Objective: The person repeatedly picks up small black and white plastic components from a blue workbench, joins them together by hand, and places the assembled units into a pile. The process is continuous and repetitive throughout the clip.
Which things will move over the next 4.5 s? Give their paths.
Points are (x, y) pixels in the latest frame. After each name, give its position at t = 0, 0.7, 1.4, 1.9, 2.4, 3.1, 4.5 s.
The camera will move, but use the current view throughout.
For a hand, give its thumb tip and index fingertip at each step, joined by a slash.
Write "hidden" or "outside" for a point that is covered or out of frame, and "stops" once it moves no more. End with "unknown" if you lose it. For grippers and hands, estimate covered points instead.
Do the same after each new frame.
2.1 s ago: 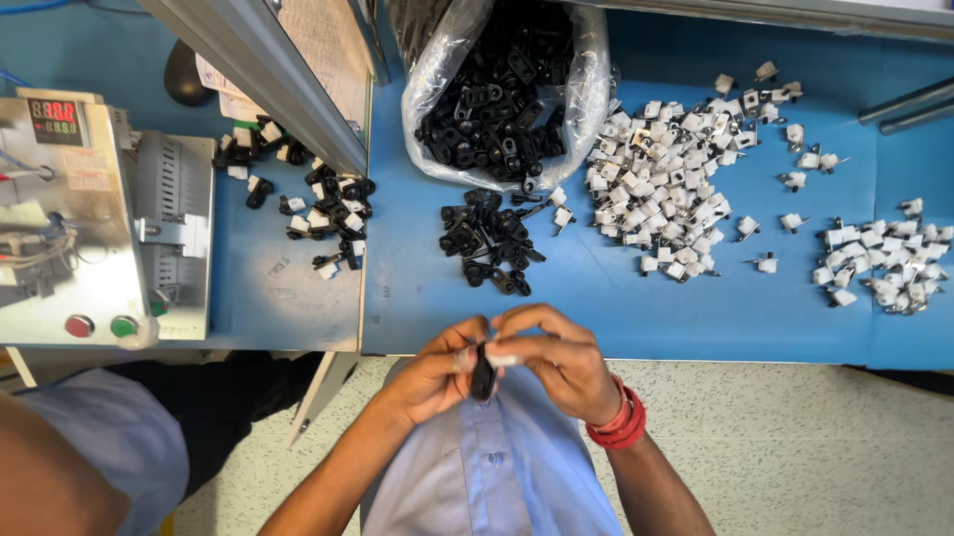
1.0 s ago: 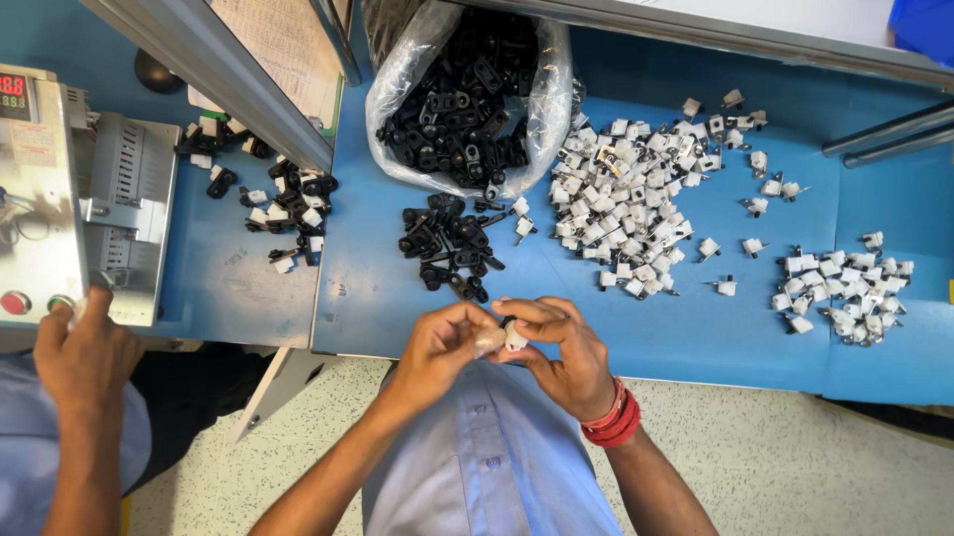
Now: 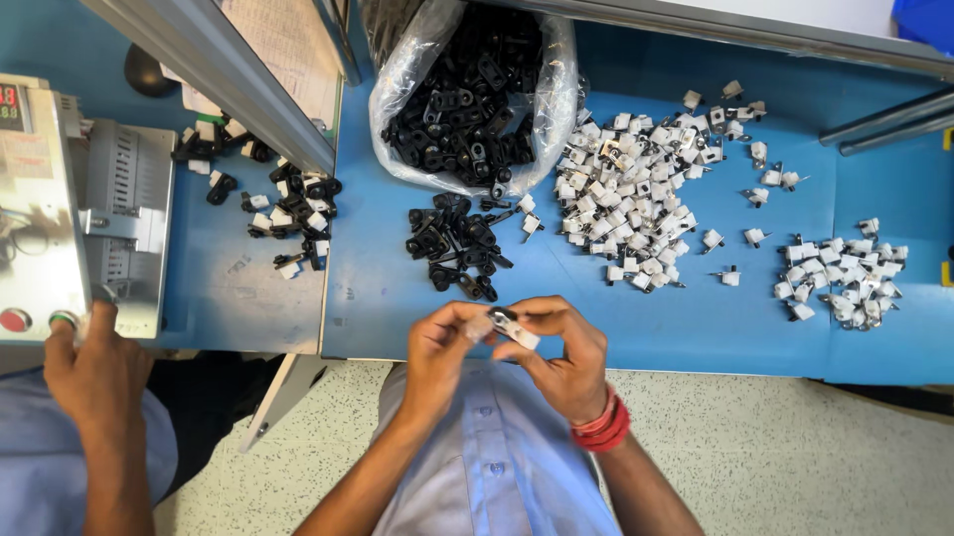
black plastic clip: (502, 316) (521, 323) (472, 293) (254, 206) stops
white plastic block with spring: (522, 335) (529, 353) (490, 305) (265, 206) stops
black plastic clip: hidden hidden hidden hidden hidden (491, 284) (556, 317)
white plastic block with spring: hidden hidden hidden (631, 269) (580, 305) (505, 292) (565, 328)
left hand: (485, 321)/(494, 319) (514, 336)/(522, 318) (448, 313)/(456, 286) (315, 245)/(278, 209) (496, 233)/(485, 212) (474, 306)/(477, 280) (517, 345)/(532, 324)
right hand: (498, 349)/(527, 323) (513, 378)/(536, 337) (467, 316)/(475, 286) (621, 284)/(629, 271) (580, 312)/(580, 297) (509, 297)/(509, 271) (554, 338)/(584, 324)

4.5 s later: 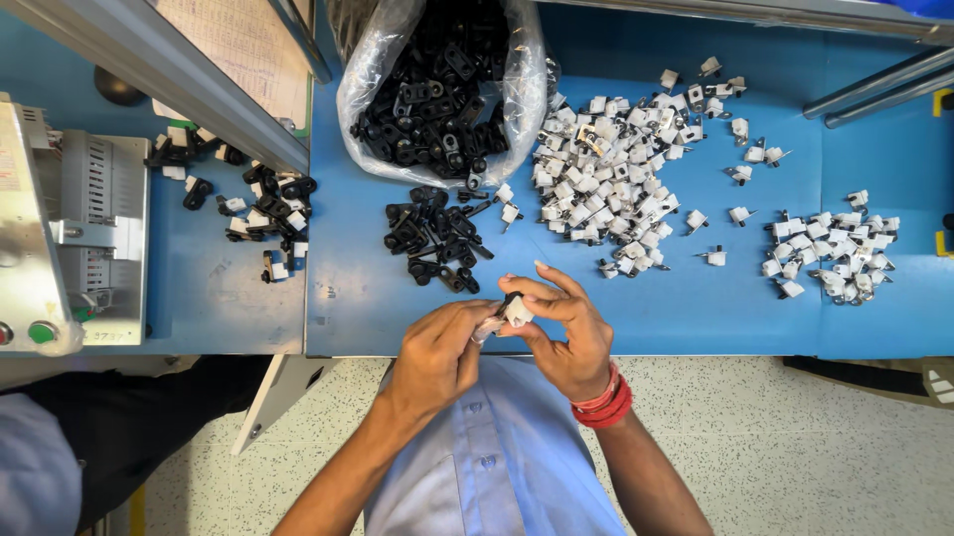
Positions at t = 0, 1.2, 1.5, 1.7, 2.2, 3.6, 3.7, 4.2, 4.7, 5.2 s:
black plastic clip: (510, 302) (507, 321) (517, 315) (512, 304) (483, 295) (328, 224) stops
white plastic block with spring: (517, 313) (514, 344) (522, 343) (525, 321) (494, 314) (321, 216) stops
black plastic clip: hidden hidden hidden hidden hidden (451, 249) (474, 281) (470, 296) (495, 358) (490, 304)
white plastic block with spring: hidden hidden hidden hidden hidden (537, 292) (528, 290) (487, 297) (494, 337) (501, 323)
left hand: (474, 332)/(487, 310) (463, 334)/(491, 311) (503, 336)/(509, 305) (483, 333)/(489, 297) (457, 311)/(467, 281) (474, 257)/(468, 242) (480, 285)/(485, 263) (451, 305)/(446, 263) (475, 341)/(462, 326) (498, 324)/(493, 298)
right hand: (507, 323)/(536, 307) (494, 367)/(518, 330) (501, 370)/(530, 326) (504, 340)/(528, 306) (472, 327)/(493, 297) (540, 295)/(541, 275) (536, 294)/(537, 273) (471, 299)/(475, 274) (497, 329)/(486, 309) (521, 330)/(525, 298)

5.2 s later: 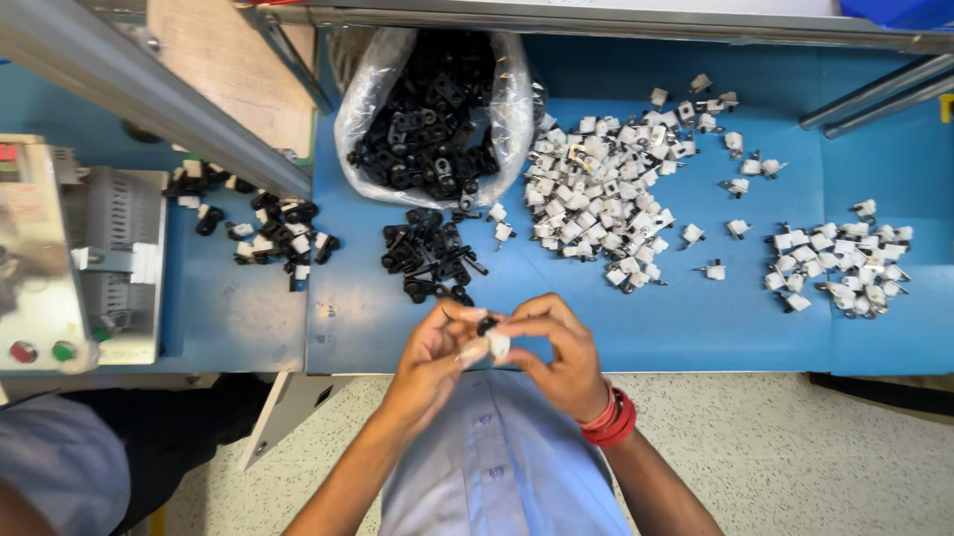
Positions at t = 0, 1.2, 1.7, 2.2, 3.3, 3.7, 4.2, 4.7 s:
black plastic clip: (487, 325) (442, 320) (497, 337) (503, 327) (235, 228) stops
white plastic block with spring: (498, 344) (456, 338) (506, 369) (507, 356) (253, 236) stops
black plastic clip: hidden hidden hidden hidden (434, 233) (462, 240) (458, 332) (435, 368)
white plastic block with spring: hidden hidden hidden hidden (501, 249) (525, 293) (468, 316) (439, 349)
white plastic block with spring: hidden hidden hidden hidden hidden (548, 302) (534, 298) (516, 292)
left hand: (480, 347)/(477, 321) (435, 329)/(441, 319) (490, 344)/(494, 334) (487, 348)/(493, 316) (447, 232)/(433, 218) (465, 245)/(454, 227) (441, 324)/(454, 309) (426, 349)/(429, 344)
right hand: (501, 353)/(503, 322) (441, 356)/(467, 332) (487, 390)/(505, 353) (483, 382)/(512, 339) (498, 263)/(507, 243) (515, 306)/(536, 292) (464, 330)/(472, 307) (448, 351)/(435, 341)

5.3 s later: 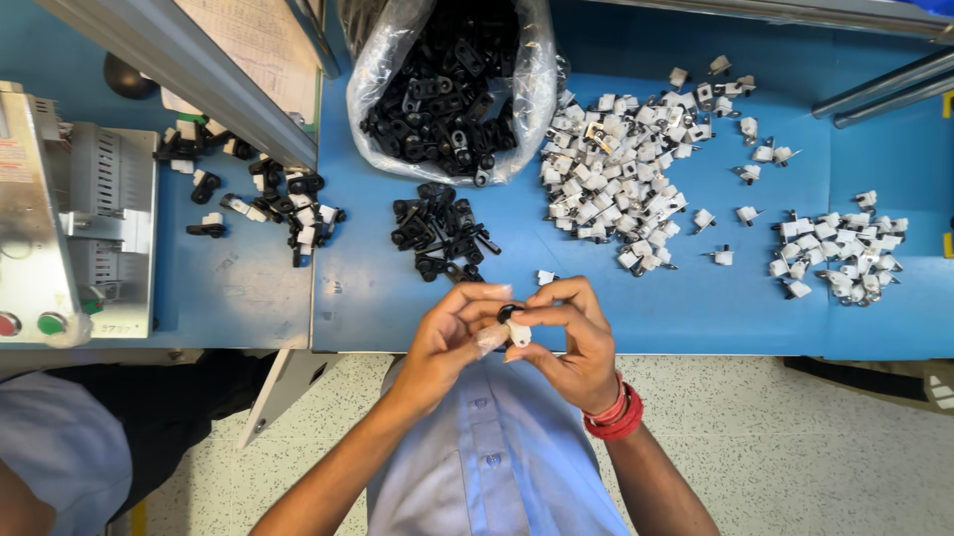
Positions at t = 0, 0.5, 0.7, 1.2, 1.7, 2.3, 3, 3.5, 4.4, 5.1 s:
black plastic clip: (510, 314) (540, 314) (538, 327) (526, 317) (513, 316) (524, 307) (367, 258) (376, 234) stops
white plastic block with spring: (519, 332) (545, 329) (553, 338) (551, 330) (523, 345) (523, 333) (381, 250) (389, 233) stops
black plastic clip: hidden hidden hidden hidden hidden hidden hidden hidden (542, 294) (482, 342)
white plastic block with spring: (546, 278) (546, 278) (546, 278) (546, 278) (546, 278) (546, 278) (546, 278) (558, 290) (569, 288) (497, 332)
left hand: (496, 338)/(500, 307) (494, 339)/(513, 319) (513, 336)/(522, 330) (496, 324)/(509, 320) (479, 319)/(496, 307) (487, 319)/(504, 298) (381, 273)/(366, 253) (460, 252)/(457, 211) (527, 303)/(525, 271) (474, 342)/(468, 323)
right hand: (510, 352)/(524, 311) (519, 349)/(565, 325) (517, 352)/(572, 325) (513, 333)/(546, 316) (510, 362)/(525, 332) (501, 356)/(532, 318) (486, 307)/(505, 262) (546, 298)/(555, 281) (562, 299)/(567, 275) (499, 343)/(501, 315)

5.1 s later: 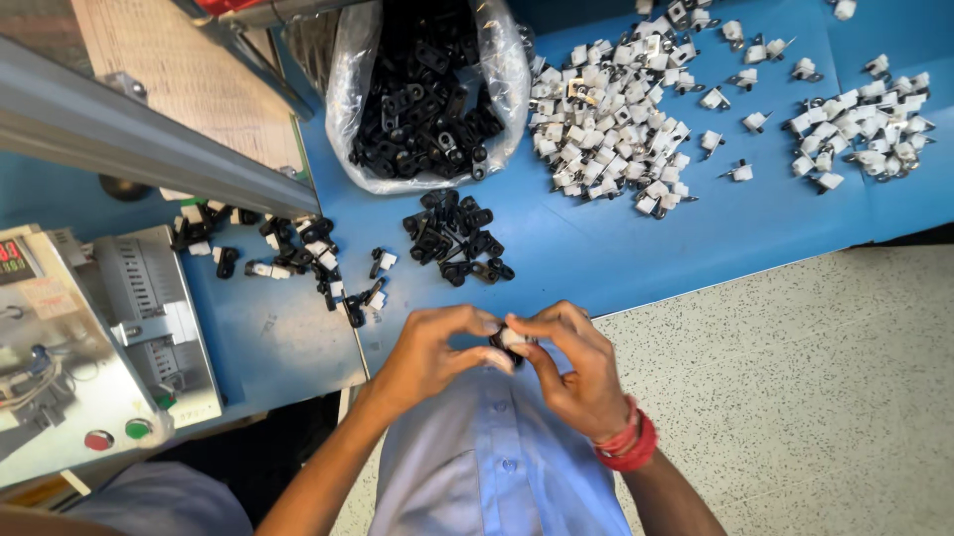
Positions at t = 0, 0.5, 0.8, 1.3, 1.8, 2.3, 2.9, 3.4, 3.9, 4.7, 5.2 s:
black plastic clip: (504, 347) (545, 303) (585, 293) (574, 307) (528, 284) (529, 277) (523, 264) hidden hidden hidden hidden
white plastic block with spring: (513, 338) (559, 317) (600, 300) (598, 311) (540, 304) (535, 299) (544, 272) hidden hidden hidden hidden
black plastic clip: hidden hidden hidden hidden hidden hidden hidden (486, 277) (494, 274) (543, 329) (546, 380)
white plastic block with spring: hidden hidden hidden hidden hidden hidden hidden (637, 208) (617, 254) (555, 314) (574, 370)
left hand: (496, 348)/(486, 330) (539, 326)/(541, 317) (556, 322)/(564, 308) (547, 310)/(554, 306) (512, 278)/(515, 279) (513, 285)/(522, 271) (510, 290)/(512, 259) (304, 290)/(263, 266) (500, 269)/(481, 263) (530, 327)/(534, 300) (536, 360)/(564, 349)
right hand: (519, 345)/(514, 319) (555, 334)/(565, 308) (595, 313)/(613, 293) (591, 308)/(606, 295) (530, 321)/(541, 289) (521, 317)/(543, 286) (535, 290)/(535, 263) (641, 227)/(630, 212) (620, 255)/(614, 247) (554, 320)/(560, 300) (585, 354)/(578, 362)

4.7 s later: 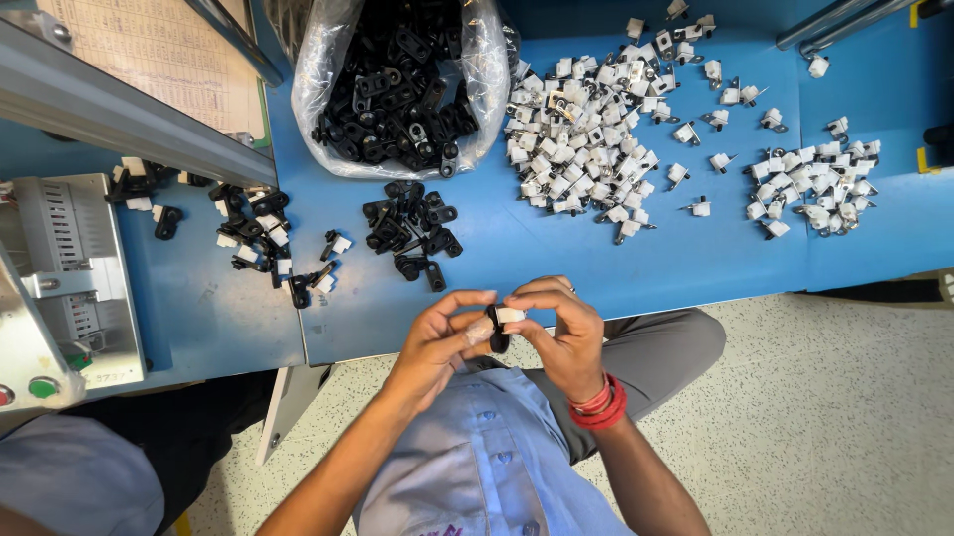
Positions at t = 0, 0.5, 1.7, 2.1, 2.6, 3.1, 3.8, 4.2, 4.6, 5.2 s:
black plastic clip: (496, 329) (491, 382) (522, 311) (509, 298) (512, 297) (522, 302) (528, 293) hidden hidden hidden
white plastic block with spring: (510, 316) (519, 376) (537, 317) (531, 307) (522, 329) (526, 331) (528, 319) hidden hidden hidden
white plastic block with spring: hidden hidden hidden hidden hidden hidden hidden hidden (562, 215) (493, 275)
left hand: (483, 326)/(491, 299) (483, 361)/(513, 353) (493, 319)/(502, 309) (495, 299)/(505, 294) (504, 300)/(510, 293) (502, 323)/(520, 297) (491, 303)/(503, 267) (328, 282)/(319, 240) (361, 249)/(340, 225) (474, 295)/(473, 261)
right hand: (507, 322)/(515, 303) (530, 362)/(522, 370) (517, 334)/(551, 313) (525, 310)/(542, 293) (512, 336)/(527, 309) (505, 341)/(530, 314) (507, 322)/(538, 299) (547, 257)/(580, 213) (557, 239)/(579, 221) (492, 285)/(501, 267)

